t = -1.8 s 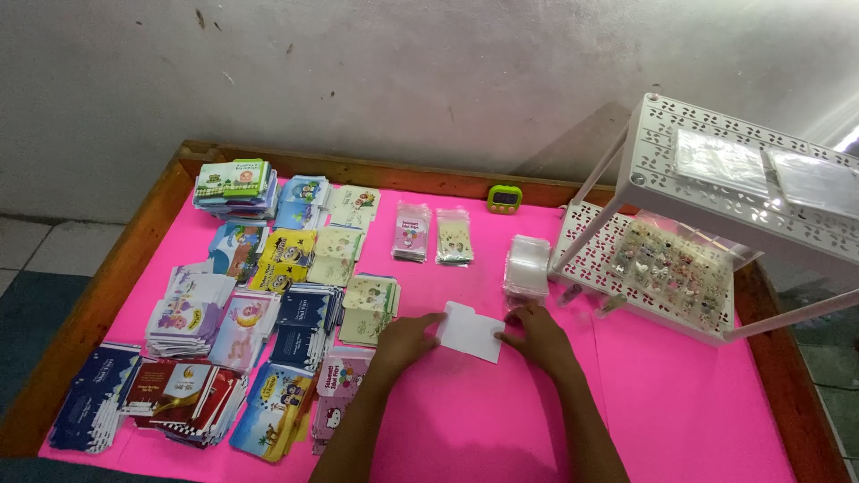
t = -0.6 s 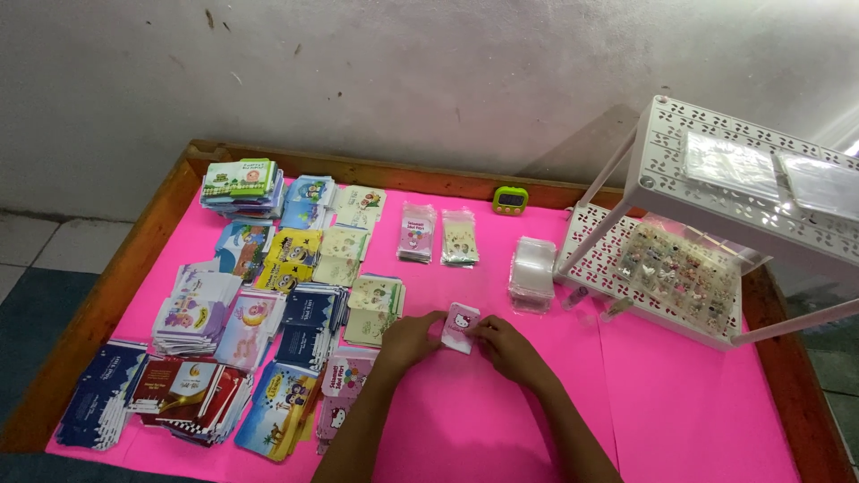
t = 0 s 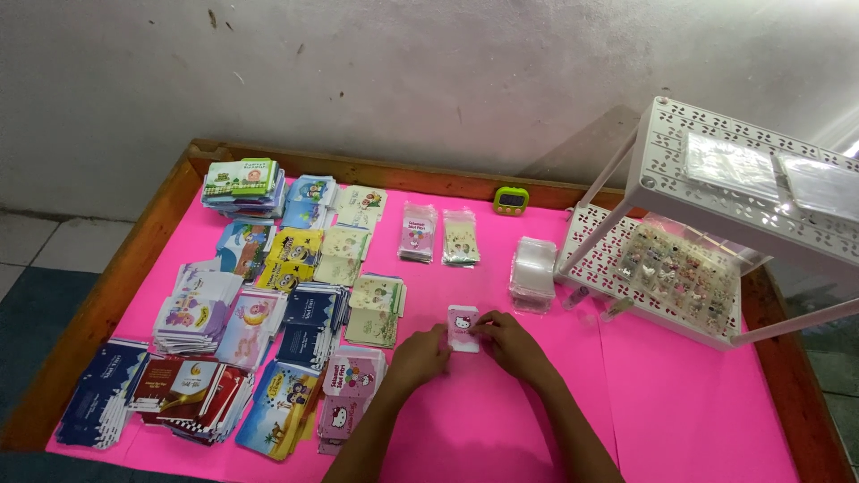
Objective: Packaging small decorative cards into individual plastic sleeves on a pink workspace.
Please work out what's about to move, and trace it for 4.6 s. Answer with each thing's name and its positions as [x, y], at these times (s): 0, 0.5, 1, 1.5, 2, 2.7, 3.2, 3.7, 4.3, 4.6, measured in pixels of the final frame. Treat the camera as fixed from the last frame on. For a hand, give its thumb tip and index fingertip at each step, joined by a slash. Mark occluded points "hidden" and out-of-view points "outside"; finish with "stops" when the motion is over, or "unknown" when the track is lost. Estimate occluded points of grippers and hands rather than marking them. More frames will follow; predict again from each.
left hand: [446, 350]/[444, 333] [451, 343]/[445, 328] [448, 339]/[451, 323] [455, 352]/[455, 335] [455, 348]/[455, 346] [454, 347]/[453, 348] [455, 344]/[453, 344] [461, 337]/[466, 322] stops
right hand: [488, 342]/[473, 335] [490, 343]/[473, 334] [481, 343]/[475, 332] [478, 346]/[471, 329] [474, 354]/[470, 320] [479, 353]/[472, 329] [485, 346]/[474, 333] [493, 335]/[476, 321] [490, 337]/[477, 321] [494, 353]/[481, 335]

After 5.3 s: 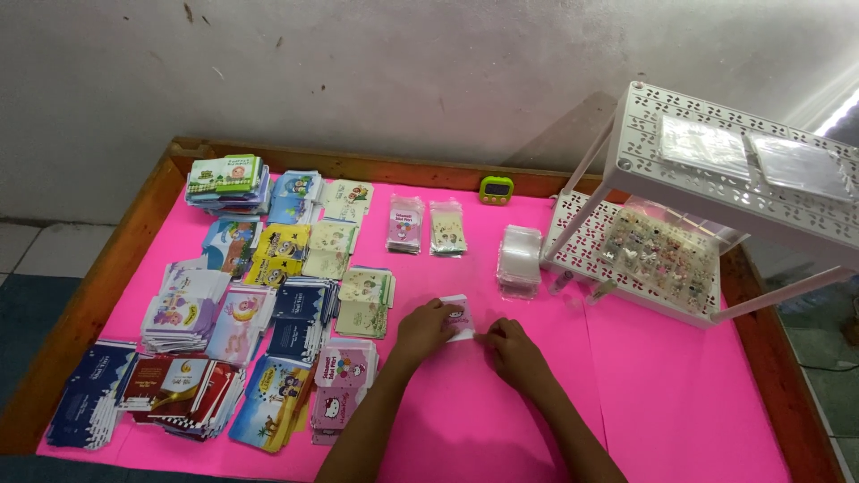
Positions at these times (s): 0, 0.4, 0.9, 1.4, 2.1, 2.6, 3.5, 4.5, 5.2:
right hand: [492, 348]/[483, 345] [496, 346]/[478, 339] [493, 344]/[478, 339] [487, 349]/[481, 339] [483, 350]/[477, 331] [487, 349]/[480, 335] [482, 334]/[472, 309] [487, 352]/[483, 340] [480, 315]/[471, 301]

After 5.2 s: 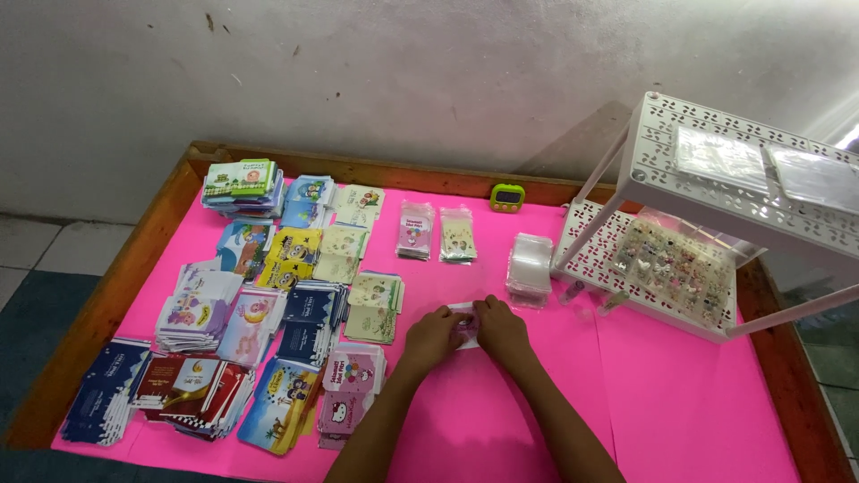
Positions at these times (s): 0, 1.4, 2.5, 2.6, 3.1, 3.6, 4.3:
left hand: [459, 338]/[466, 322] [462, 343]/[467, 339] [469, 352]/[468, 342] [469, 349]/[469, 336] [469, 353]/[468, 343] [467, 350]/[467, 339] [473, 367]/[473, 340]
right hand: [488, 322]/[479, 307] [491, 364]/[491, 350] [485, 339]/[486, 318] [485, 348]/[487, 326] [496, 367]/[493, 348] [489, 342]/[488, 330] [470, 330]/[458, 323]

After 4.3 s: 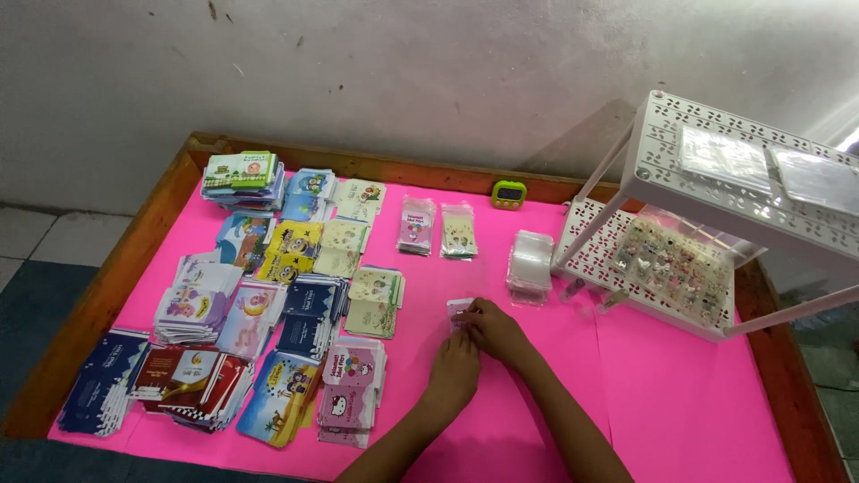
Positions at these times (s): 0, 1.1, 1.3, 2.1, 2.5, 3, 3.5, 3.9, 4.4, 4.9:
left hand: [471, 365]/[471, 338] [455, 340]/[466, 335] [448, 336]/[471, 334] [449, 334]/[466, 334] [454, 336]/[465, 334] stops
right hand: [468, 328]/[457, 321] [496, 342]/[483, 331] [499, 353]/[487, 345] [476, 354]/[465, 350] [476, 356]/[462, 352] [496, 354]/[487, 351] [507, 347]/[485, 346] [505, 335]/[483, 324] [495, 318]/[480, 310] [491, 345]/[483, 340]

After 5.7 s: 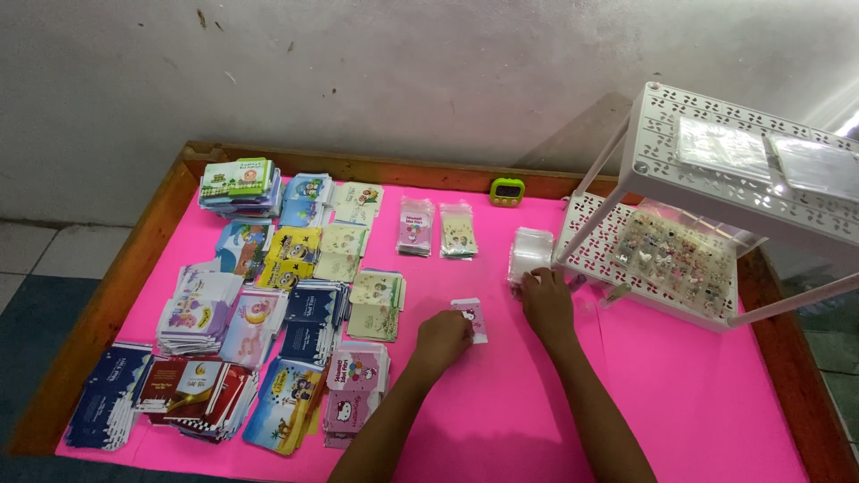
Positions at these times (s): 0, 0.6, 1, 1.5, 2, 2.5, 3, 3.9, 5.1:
pink Hello Kitty folding card: [470, 321] [470, 321] [470, 320] [468, 321] [468, 321] [466, 319] [469, 314] [501, 285] [485, 288]
clear plastic sleeve: [530, 258] [529, 265] [524, 273] [474, 287] [468, 307] [462, 310] [457, 306] [459, 313] [470, 326]
left hand: [463, 340]/[468, 338] [463, 340]/[468, 338] [466, 339]/[468, 334] [471, 303]/[470, 300] [463, 328]/[463, 324] [461, 326]/[460, 323] [460, 315]/[463, 316] [452, 309]/[448, 311] [464, 324]/[464, 317]
right hand: [523, 285]/[526, 277] [524, 281]/[536, 283] [524, 279]/[524, 277] [484, 297]/[483, 286] [485, 322]/[480, 296] [481, 316]/[475, 300] [464, 321]/[466, 300] [497, 289]/[505, 281] [485, 292]/[490, 284]

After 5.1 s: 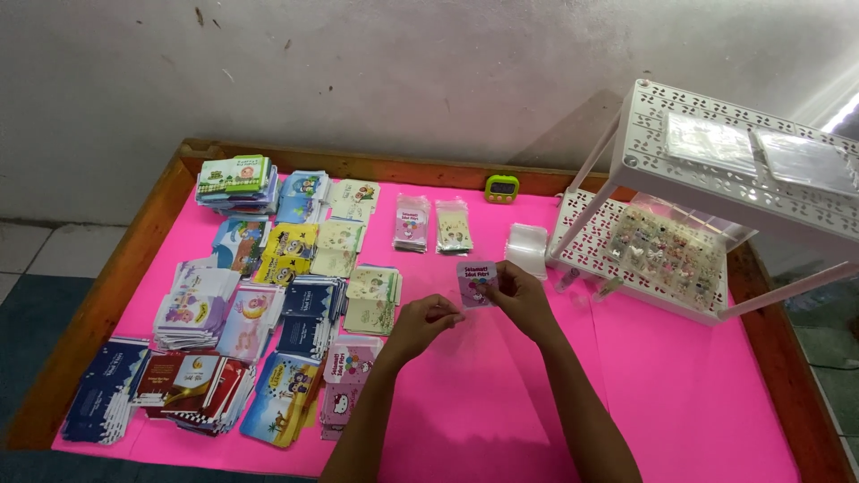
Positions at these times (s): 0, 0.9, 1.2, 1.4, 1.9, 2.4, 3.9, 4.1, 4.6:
pink Hello Kitty folding card: [478, 284] [463, 293] [463, 291] [460, 301] [456, 317] [457, 327] [450, 279] [421, 234] [414, 232]
clear plastic sleeve: [463, 323] [457, 326] [458, 324] [457, 320] [456, 317] [458, 320] [450, 275] [421, 230] [414, 228]
left hand: [457, 321]/[457, 314] [459, 315]/[457, 312] [461, 316]/[458, 313] [462, 312]/[460, 311] [460, 308]/[459, 303] [459, 306]/[462, 307] [432, 268]/[427, 262] [413, 222]/[406, 222] [399, 215]/[396, 215]
right hand: [477, 289]/[483, 281] [468, 299]/[472, 289] [479, 276]/[473, 256] [476, 286]/[468, 275] [468, 299]/[467, 293] [468, 303]/[469, 298] [480, 287]/[474, 275] [473, 293]/[468, 282] [473, 295]/[467, 284]

